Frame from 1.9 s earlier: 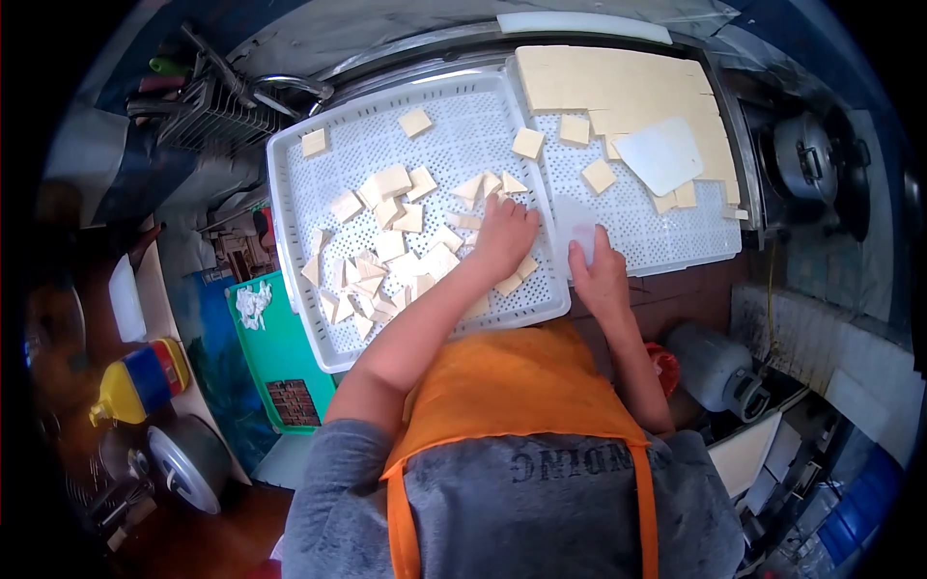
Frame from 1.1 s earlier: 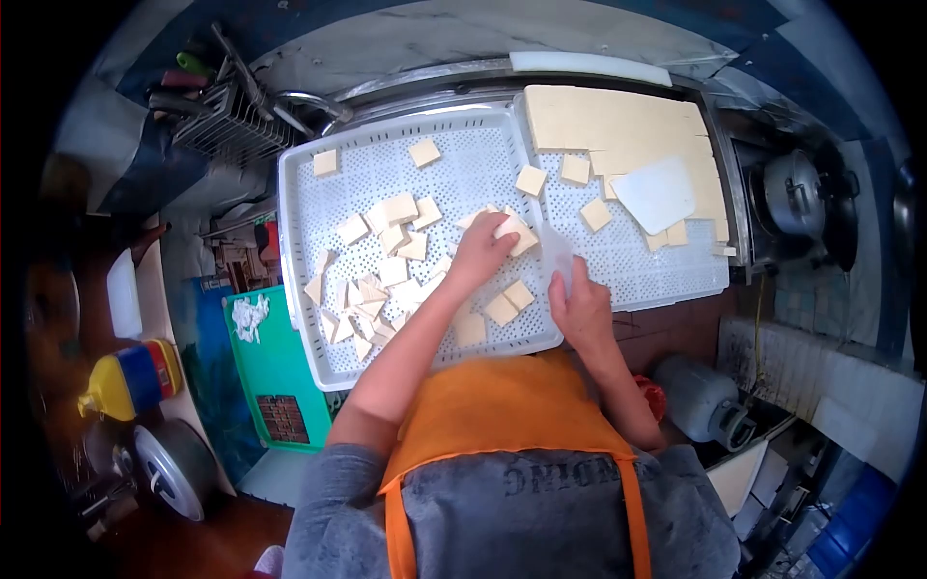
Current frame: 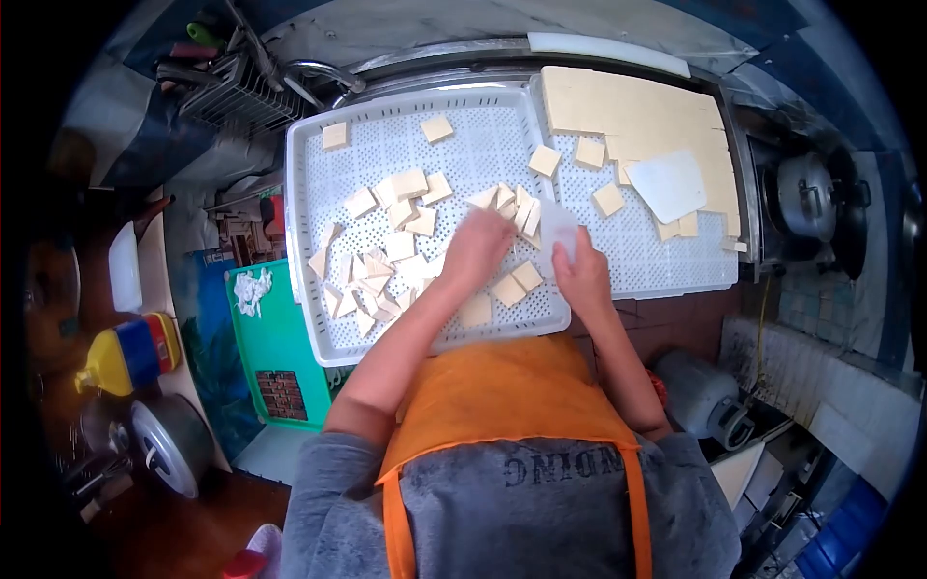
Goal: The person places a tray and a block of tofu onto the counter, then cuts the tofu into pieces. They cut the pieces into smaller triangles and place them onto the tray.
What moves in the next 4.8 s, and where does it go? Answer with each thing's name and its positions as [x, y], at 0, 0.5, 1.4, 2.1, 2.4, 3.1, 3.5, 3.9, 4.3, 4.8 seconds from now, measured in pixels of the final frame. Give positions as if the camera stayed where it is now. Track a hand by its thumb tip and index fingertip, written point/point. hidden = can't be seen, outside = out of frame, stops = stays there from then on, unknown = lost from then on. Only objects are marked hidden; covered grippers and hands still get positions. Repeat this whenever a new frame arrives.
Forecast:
translucent plastic scraper: [558, 229] [558, 244] [517, 236] [576, 242] [554, 251] [506, 254] [546, 260] [507, 255] [476, 261] [496, 263]
square tofu piece: [508, 291] [498, 249] [510, 228] hidden hidden hidden hidden hidden hidden hidden
square tofu piece: [527, 276] [527, 276] hidden [538, 285] [504, 252] [504, 247] hidden hidden hidden hidden
square tofu piece: [446, 266] [446, 266] [446, 266] [446, 266] [446, 266] [446, 266] [441, 268] [467, 255] [476, 248] [492, 255]
left hand: [505, 245]/[509, 215] [501, 250]/[497, 240] [512, 242]/[516, 220] [533, 293]/[532, 274] [508, 256]/[508, 231] [506, 257]/[506, 234] [444, 263]/[437, 244] [465, 267]/[458, 251] [469, 259]/[474, 234] [489, 272]/[494, 251]
right hand: [557, 246]/[566, 235] [557, 265]/[567, 251] [516, 259]/[525, 247] [574, 263]/[587, 250] [554, 272]/[564, 257] [510, 286]/[516, 272] [548, 278]/[557, 265] [509, 280]/[518, 260] [486, 291]/[491, 279] [501, 289]/[506, 275]

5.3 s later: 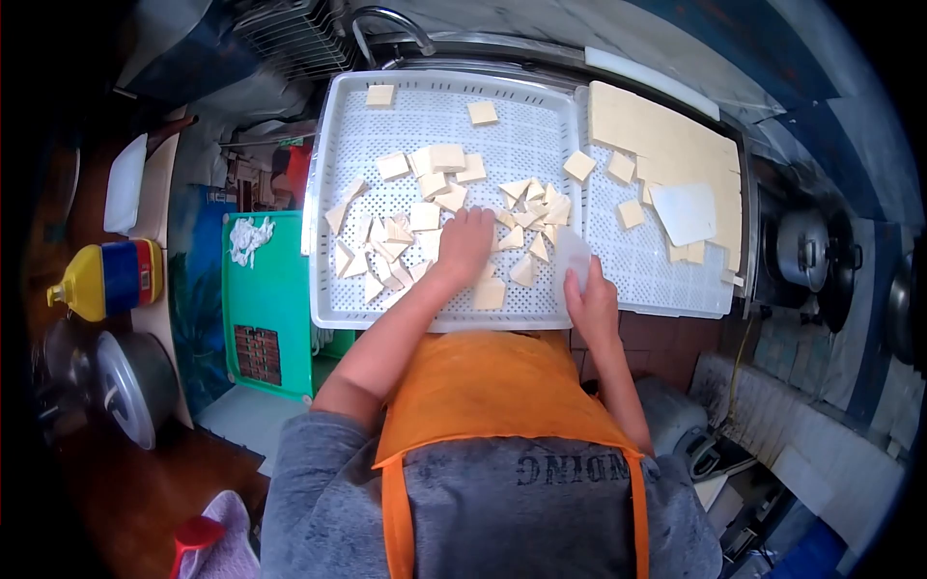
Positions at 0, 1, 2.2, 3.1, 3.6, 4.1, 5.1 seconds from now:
translucent plastic scraper: [571, 256] [518, 240] [503, 241] [542, 251] [532, 254] [499, 257] [537, 262]
square tofu piece: [485, 236] [512, 232] hidden hidden hidden hidden hidden
square tofu piece: [485, 272] hidden [492, 230] hidden hidden hidden hidden
square tofu piece: [490, 294] [490, 294] [490, 294] [490, 294] [491, 302] [483, 251] hidden
left hand: [483, 242]/[482, 223] [509, 238]/[515, 219] [493, 241]/[499, 224] [477, 248]/[487, 226] [486, 300]/[495, 289] [481, 250]/[485, 234] [436, 257]/[430, 245]
right hand: [570, 274]/[580, 263] [518, 269]/[524, 257] [508, 269]/[515, 257] [542, 263]/[550, 252] [533, 268]/[542, 254] [502, 287]/[509, 274] [536, 276]/[544, 264]

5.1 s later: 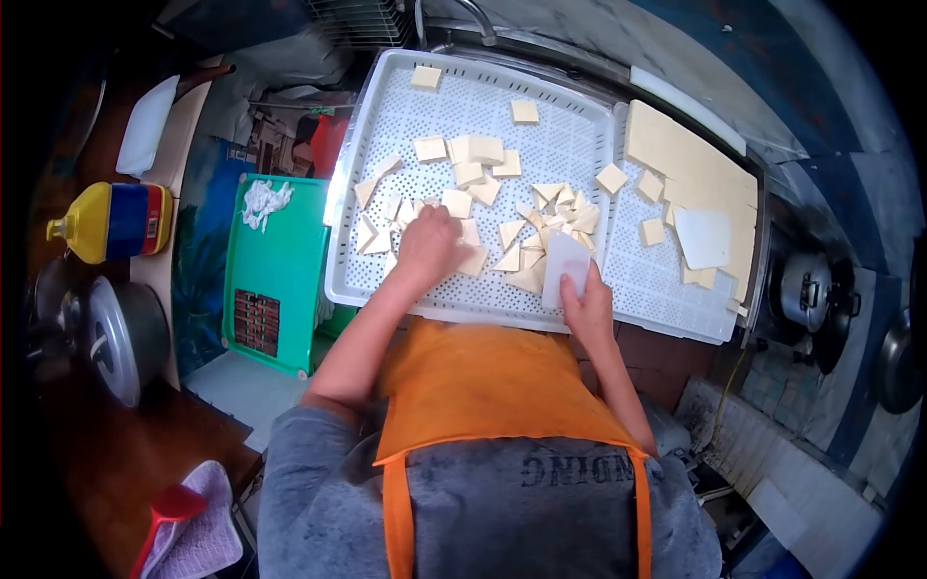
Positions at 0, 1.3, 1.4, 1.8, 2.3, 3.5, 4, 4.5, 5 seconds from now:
translucent plastic scraper: [565, 265] [511, 254] [509, 254] [543, 264] [543, 251] [489, 248] [476, 248] [519, 245] [474, 222]
square tofu piece: [471, 259] [501, 244] [501, 245] [494, 258] [494, 258] hidden hidden hidden hidden
left hand: [465, 246]/[460, 233] [503, 257]/[509, 238] [503, 257]/[511, 239] [470, 257]/[481, 237] [471, 232]/[471, 233] [483, 249]/[494, 230] [476, 253]/[487, 238] [453, 207]/[455, 189] [460, 211]/[464, 199]
right hand: [564, 278]/[571, 268] [511, 282]/[519, 269] [509, 283]/[517, 269] [541, 277]/[547, 264] [543, 264]/[551, 253] [496, 276]/[501, 260] [481, 275]/[484, 258] [520, 259]/[529, 246] [477, 250]/[484, 240]

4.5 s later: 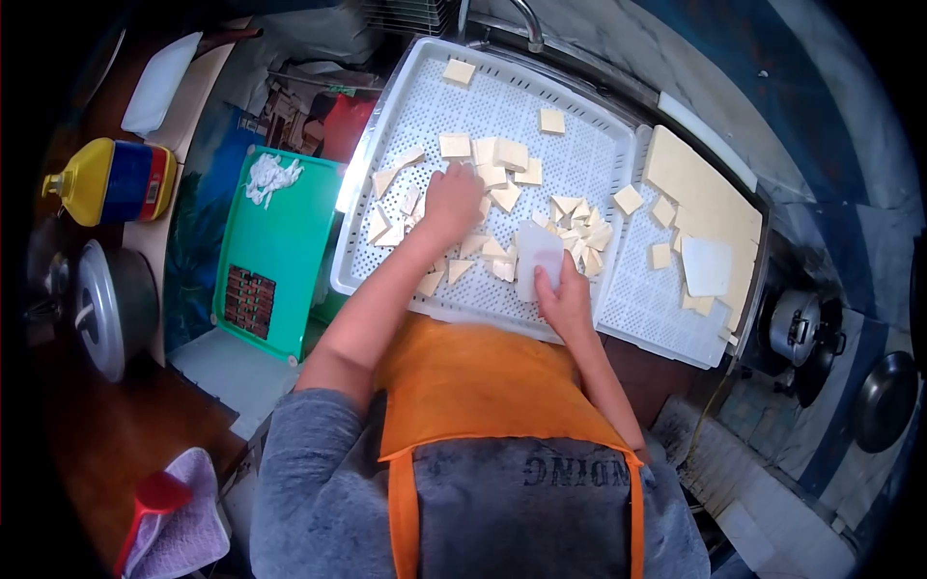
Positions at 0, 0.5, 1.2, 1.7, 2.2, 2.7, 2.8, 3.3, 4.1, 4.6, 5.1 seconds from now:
translucent plastic scraper: [537, 256] [501, 229] [468, 223] [536, 236] [601, 187] [601, 143] [597, 141] [594, 148] [587, 136] [584, 136] [595, 151]
square tofu piece: [510, 153] [510, 153] [510, 153] [510, 153] [550, 151] [593, 140] [590, 138] [587, 137] [605, 146] [605, 146] hidden
square tofu piece: [552, 122] [552, 122] [552, 122] [552, 122] [552, 122] [552, 122] [552, 122] [552, 122] [562, 139] [569, 140] [562, 145]
left hand: [473, 208]/[477, 190] [485, 215]/[489, 203] [463, 231]/[478, 208] [491, 156]/[496, 134] [547, 157]/[551, 140] [584, 145]/[594, 136] [581, 144]/[592, 136] [581, 145]/[586, 145] [567, 135]/[569, 129] [567, 139]/[574, 131] [546, 138]/[545, 119]
right hand: [537, 270]/[546, 258] [501, 258]/[509, 249] [463, 256]/[472, 245] [534, 248]/[547, 238] [597, 205]/[607, 200] [595, 162]/[604, 156] [592, 160]/[601, 154] [589, 158]/[601, 152] [582, 154]/[590, 151] [580, 155]/[588, 148] [591, 160]/[602, 158]

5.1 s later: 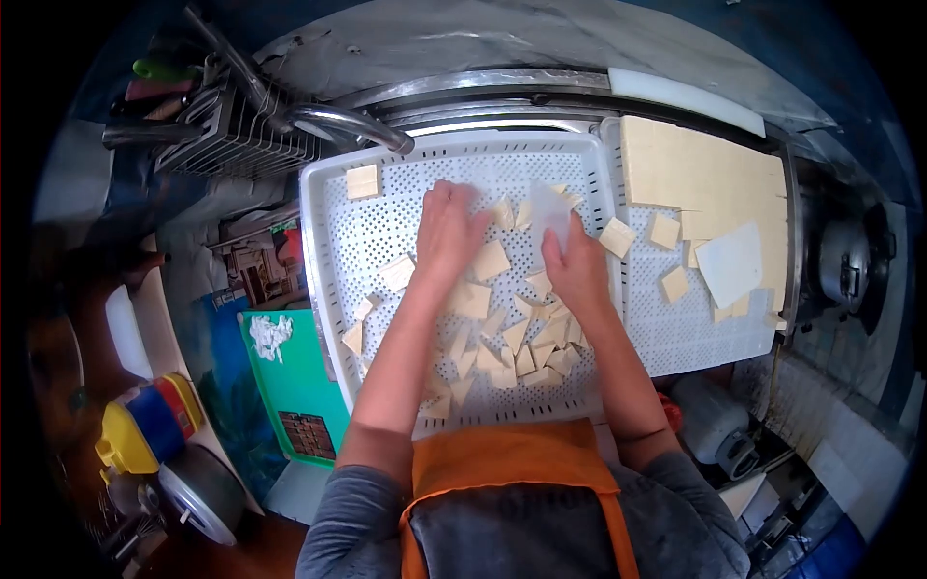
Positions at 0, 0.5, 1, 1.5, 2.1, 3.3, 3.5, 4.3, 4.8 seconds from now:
translucent plastic scraper: [549, 216] [525, 248] [500, 248] [529, 246] [488, 230] [504, 247] [479, 259] [458, 265] [500, 242]
square tofu piece: [490, 261] [487, 237] [494, 234] [494, 234] hidden hidden hidden hidden hidden
square tofu piece: [362, 181] [362, 181] [362, 181] [360, 181] [458, 205] [452, 225] hidden hidden hidden
square tofu piece: [398, 272] [398, 272] [398, 272] [398, 272] [398, 272] [402, 271] [406, 270] [458, 242] hidden
left hand: [488, 218]/[478, 194] [493, 242]/[489, 229] [491, 244]/[498, 217] [393, 197]/[368, 182] [456, 211]/[449, 196] [400, 282]/[392, 260] [416, 276]/[395, 260] [450, 262]/[456, 226] [414, 231]/[406, 209]
right hand: [548, 234]/[562, 219] [527, 274]/[533, 260] [504, 277]/[510, 265] [528, 265]/[543, 245] [493, 257]/[500, 244] [505, 264]/[517, 251] [485, 281]/[494, 266] [470, 292]/[474, 284] [501, 257]/[510, 240]

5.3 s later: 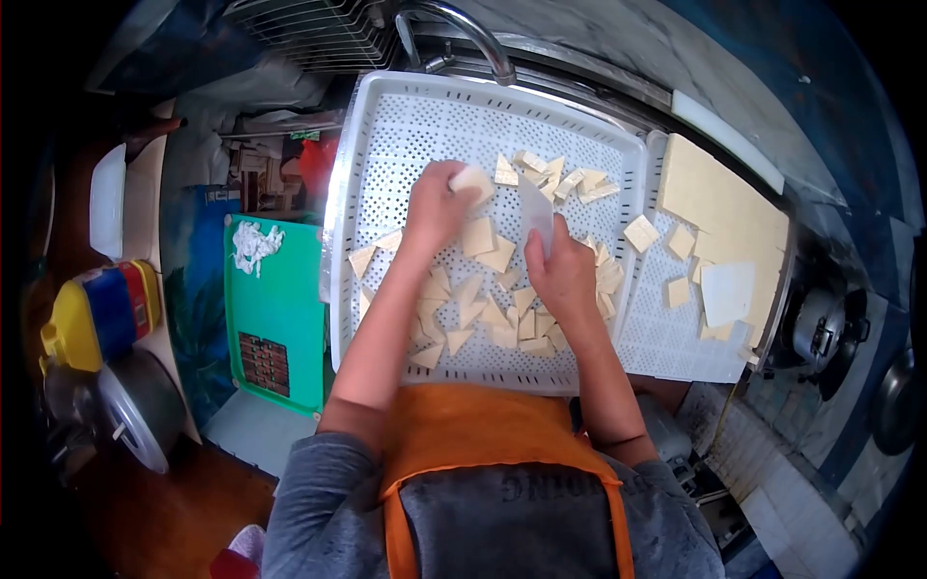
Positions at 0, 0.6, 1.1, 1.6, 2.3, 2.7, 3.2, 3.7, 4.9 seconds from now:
translucent plastic scraper: [535, 211] [514, 200] [548, 209] [511, 225] [490, 210] [554, 216] [555, 241] [501, 266] [587, 344]
square tofu piece: [471, 185] [500, 183] hidden hidden hidden hidden hidden hidden hidden
square tofu piece: [478, 236] [478, 236] [478, 236] [470, 212] [485, 199] hidden hidden hidden hidden
left hand: [472, 190]/[460, 168] [502, 193]/[503, 170] [460, 221]/[468, 188] [475, 209]/[476, 195] [483, 207]/[494, 184] [479, 231]/[488, 211] [493, 278]/[502, 269] [484, 252]/[497, 223] [487, 236]/[483, 213]
right hand: [533, 235]/[543, 224] [514, 229]/[524, 215] [545, 228]/[558, 219] [511, 252]/[519, 240] [491, 243]/[498, 225] [549, 235]/[562, 225] [554, 261]/[565, 252] [503, 293]/[511, 284] [582, 358]/[594, 350]

